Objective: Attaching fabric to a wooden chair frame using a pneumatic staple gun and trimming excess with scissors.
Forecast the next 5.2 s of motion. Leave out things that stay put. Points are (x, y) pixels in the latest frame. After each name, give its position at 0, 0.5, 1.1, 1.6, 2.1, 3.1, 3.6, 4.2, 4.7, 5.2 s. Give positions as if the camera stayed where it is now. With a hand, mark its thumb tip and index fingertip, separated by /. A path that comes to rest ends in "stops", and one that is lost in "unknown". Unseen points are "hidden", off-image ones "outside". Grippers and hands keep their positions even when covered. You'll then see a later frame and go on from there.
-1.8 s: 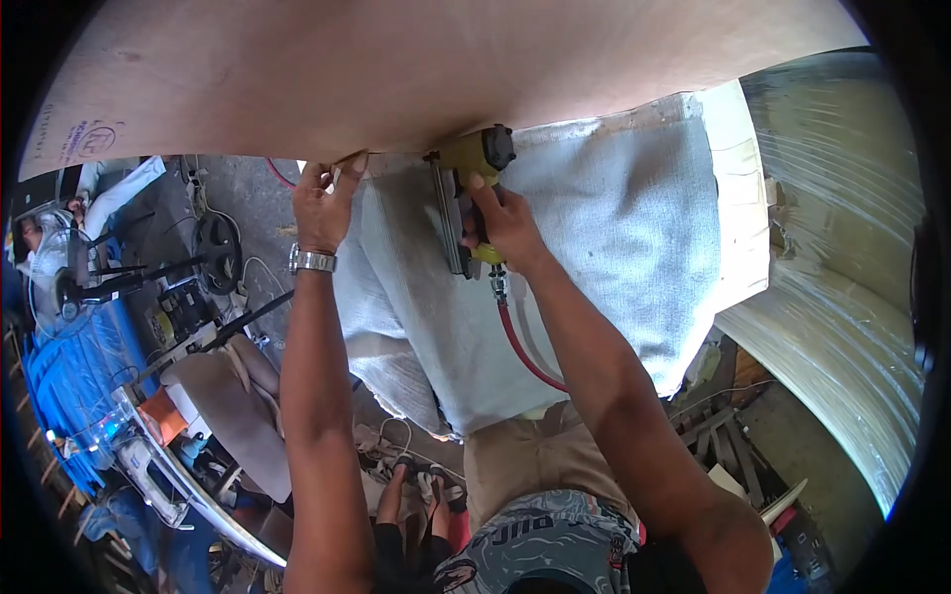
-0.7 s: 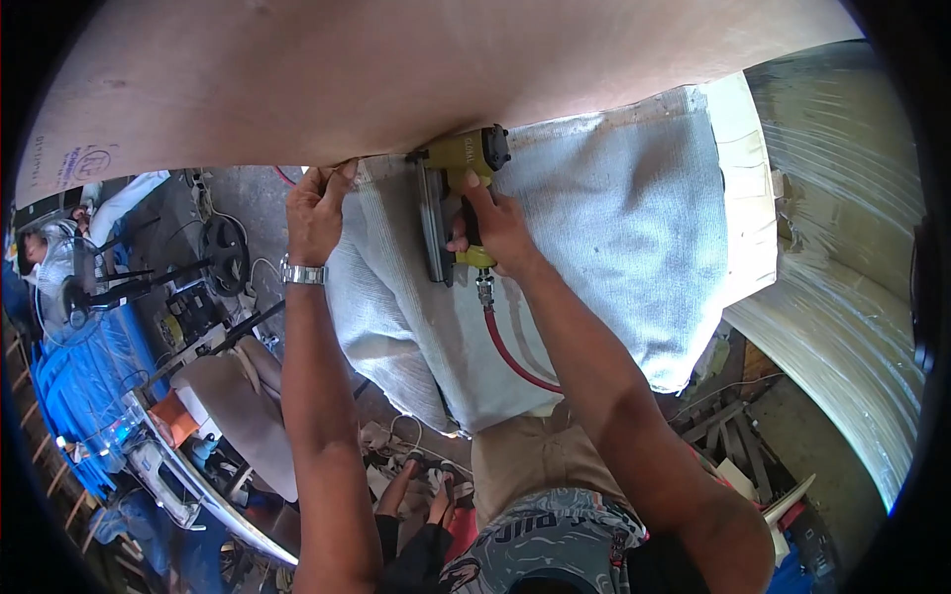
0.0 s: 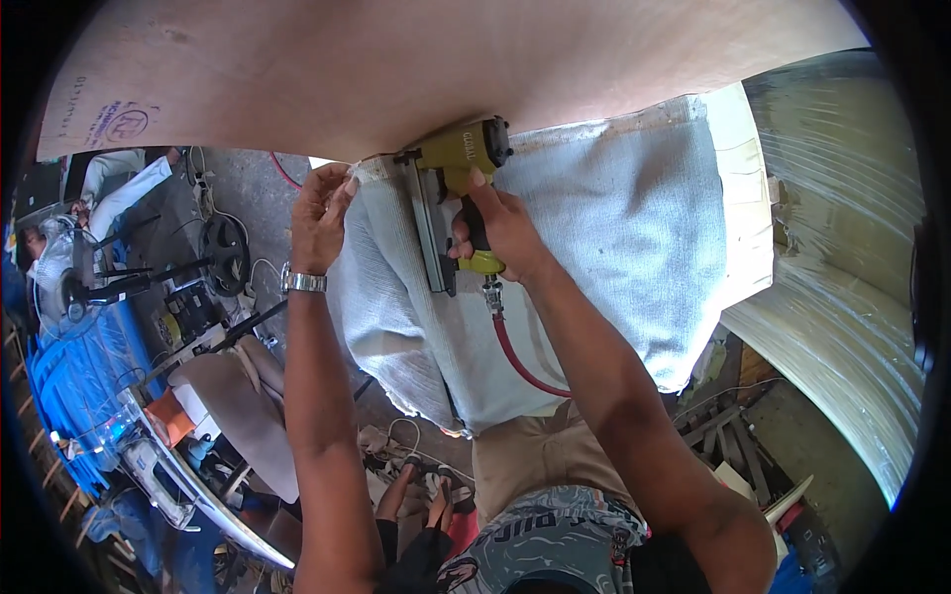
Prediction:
yellow pneumatic staple gun: (461, 186) (444, 188) (389, 195) (627, 442) (743, 310) (734, 292) stops
black-handled scissors: hidden hidden hidden (719, 174) (719, 174) (719, 174) (719, 174) (725, 192) (726, 429) (574, 506)
large grey upholstery fabric: (550, 275) (534, 289) (530, 292) (559, 271) (559, 271) (549, 273) (538, 262) (538, 262) (523, 269) (544, 241)
left hand: (352, 183)/(347, 171) (362, 184)/(363, 171) (360, 182)/(362, 180) (531, 253)/(517, 212) (601, 428)/(590, 404) (526, 390)/(531, 393) (502, 460)/(507, 461) (454, 435)/(448, 437) (358, 402)/(351, 405) (474, 400)/(489, 393)
right hand: (472, 168)/(452, 205) (449, 184)/(455, 210) (415, 227)/(452, 190) (633, 460)/(645, 444) (723, 331)/(745, 298) (688, 344)/(696, 338) (706, 210)/(704, 196) (710, 184)/(706, 189) (724, 410)/(714, 414) (576, 499)/(589, 491)

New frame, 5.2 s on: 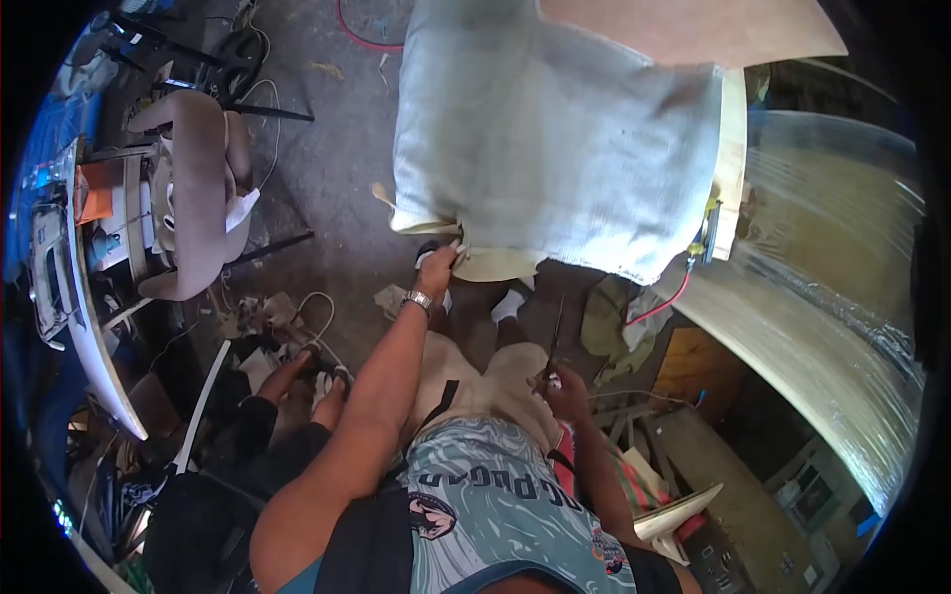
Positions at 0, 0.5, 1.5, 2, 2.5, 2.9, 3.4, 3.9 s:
black-handled scissors: (554, 350) (494, 350) (446, 261) (442, 237) (450, 222) (455, 203) (457, 179) (466, 148)
left hand: (448, 239)/(458, 248) (426, 208)/(449, 219) (413, 208)/(433, 203) (424, 222)/(436, 228) (421, 219)/(426, 223) (420, 222)/(422, 230) (417, 229)/(421, 235) (406, 236)/(408, 243)
right hand: (528, 381)/(539, 381) (477, 400)/(504, 398) (429, 291)/(457, 303) (416, 268)/(447, 282) (423, 247)/(446, 262) (426, 229)/(454, 246) (430, 206)/(452, 228) (429, 175)/(447, 197)

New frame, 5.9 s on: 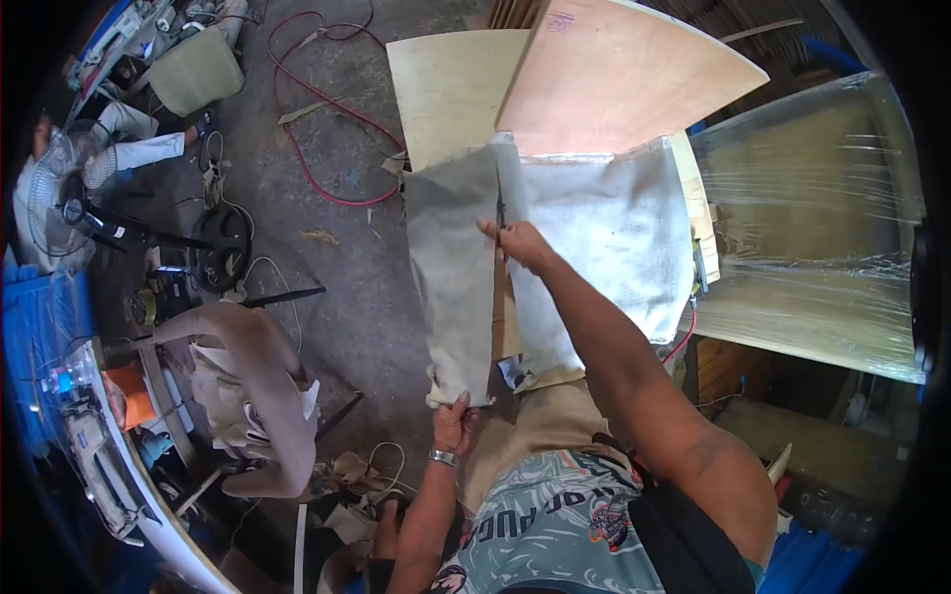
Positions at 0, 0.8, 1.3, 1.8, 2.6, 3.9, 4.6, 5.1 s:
black-handled scissors: (501, 211) (499, 182) (498, 165) (524, 348) (580, 344) (698, 286) (698, 245) (702, 246)
large grey upholstery fabric: (594, 245) (606, 244) (603, 238) (581, 253) (581, 253) (581, 253) (539, 265) (553, 258)
grey fabric offcut: (453, 275) (449, 270) (444, 272) (328, 250) hidden hidden hidden hidden
left hand: (462, 393)/(466, 393) (458, 394)/(462, 392) (448, 390)/(452, 391) (276, 204)/(257, 198) (391, 147)/(371, 136) (799, 427)/(803, 402) (544, 353)/(528, 361) (533, 357)/(490, 378)
right hand: (479, 227)/(503, 255) (481, 183)/(496, 211) (479, 180)/(495, 201) (531, 382)/(539, 380) (587, 372)/(579, 371) (685, 303)/(692, 307) (691, 260)/(697, 263) (674, 324)/(680, 309)

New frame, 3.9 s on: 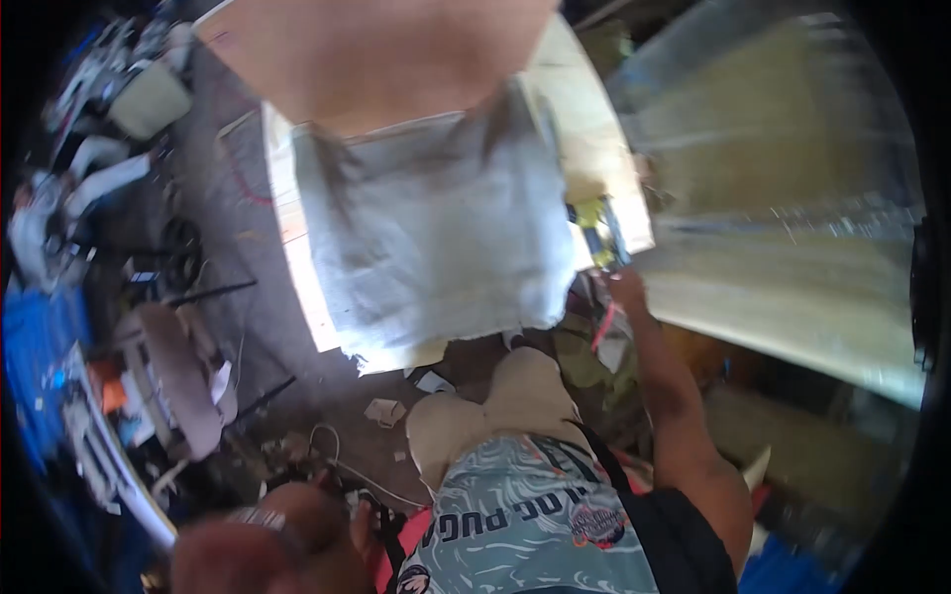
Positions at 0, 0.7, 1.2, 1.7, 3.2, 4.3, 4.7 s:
black-handled scissors: (614, 255) (620, 204) stops
wooden chair frame with plywood seat: (386, 59) (386, 59) (386, 59) hidden (413, 117) (429, 110) (429, 110)
large grey upholstery fabric: (434, 238) (426, 243) (436, 235) (438, 236) (457, 288) (350, 191) (342, 201)
left hand: (310, 538)/(296, 498) (410, 337)/(408, 345) (391, 341)/(353, 361) (383, 347)/(349, 364) (289, 409)/(296, 420) (633, 214)/(593, 164) (608, 156)/(575, 159)
right hand: (596, 277)/(614, 281) (612, 224)/(623, 228) (572, 304)/(587, 285) (530, 309)/(536, 312) (636, 315)/(632, 312) (648, 159)/(669, 146) (639, 157)/(602, 116)

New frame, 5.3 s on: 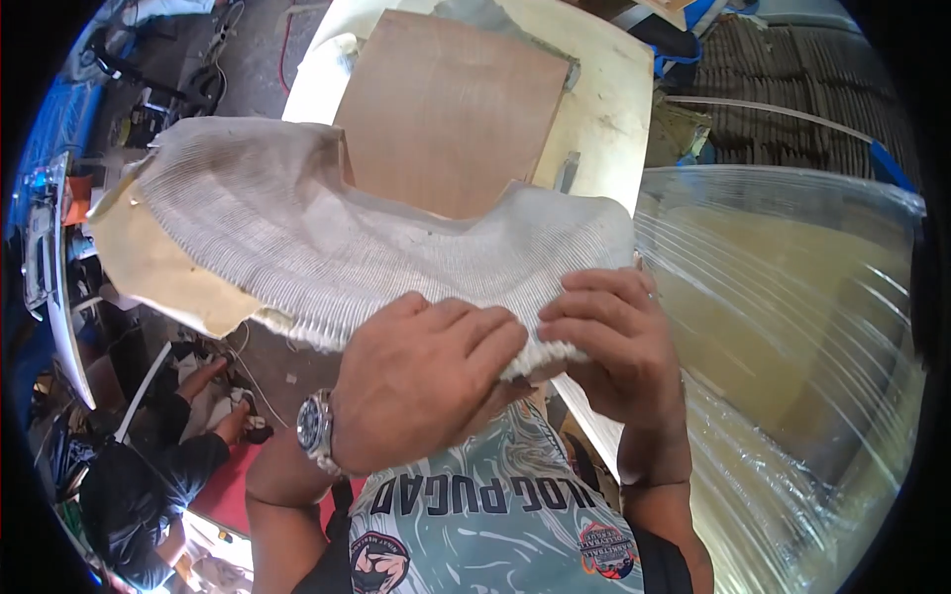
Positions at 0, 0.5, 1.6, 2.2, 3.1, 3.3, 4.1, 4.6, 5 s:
yellow pneumatic staple gun: hidden hidden hidden hidden (542, 292) (531, 291) (661, 441) (632, 432) (635, 435)
large grey upholstery fabric: (394, 260) (401, 241) (379, 272) (411, 275) (453, 238) (428, 240) (412, 265) stops
left hand: (513, 381)/(503, 348) (505, 373)/(525, 326) (501, 357)/(522, 335) (505, 372)/(530, 359) (421, 388)/(435, 383) (424, 368)/(460, 381) (538, 381)/(573, 372) (541, 387)/(579, 370) (537, 378)/(570, 372)
right hand: (556, 363)/(555, 331) (545, 354)/(549, 330) (552, 341)/(555, 320) (545, 364)/(551, 359) (523, 314)/(541, 300) (511, 308)/(533, 307) (637, 448)/(641, 427) (591, 457)/(618, 429) (607, 456)/(620, 436)

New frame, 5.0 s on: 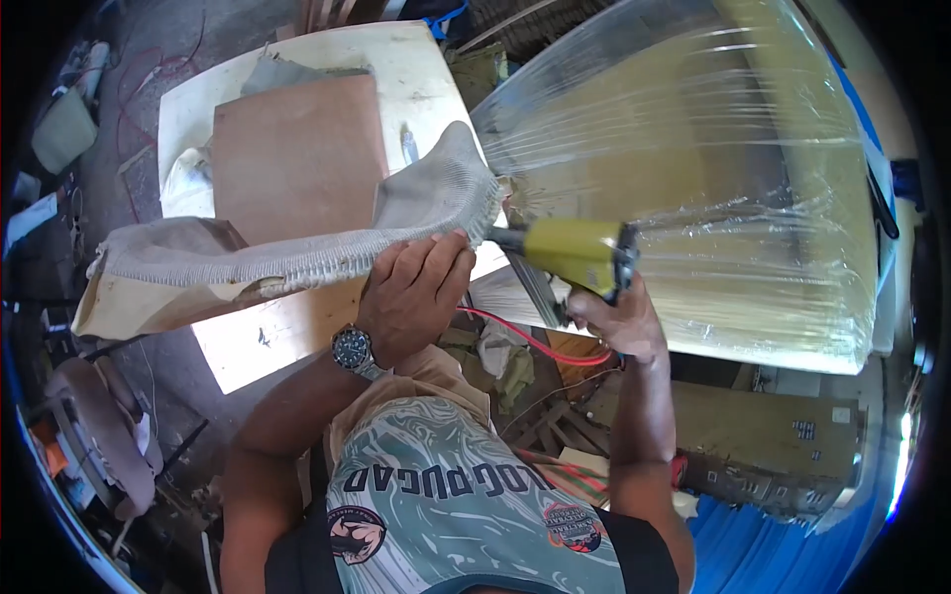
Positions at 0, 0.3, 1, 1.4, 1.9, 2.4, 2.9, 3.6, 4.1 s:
yellow pneumatic staple gun: (568, 260) (470, 275) (413, 286) (318, 306) hidden hidden hidden hidden hidden
large grey upholstery fabric: (305, 255) (315, 259) (327, 247) (240, 271) (204, 220) (236, 229) (201, 243) (156, 236) (187, 271)
left hand: (454, 274)/(470, 246) (445, 275)/(452, 258) (333, 363)/(308, 319) (107, 354)/(90, 280) (98, 198)/(123, 190) (122, 249)/(144, 241) (125, 302)/(124, 285) (113, 354)/(117, 351) (134, 360)/(132, 369)
right hand: (562, 293)/(563, 276) (470, 304)/(471, 283) (416, 256)/(425, 240) (630, 218)/(631, 185) (123, 254)/(127, 187) (106, 255)/(126, 249) (135, 315)/(139, 292) (141, 362)/(127, 348) (151, 359)/(148, 355)

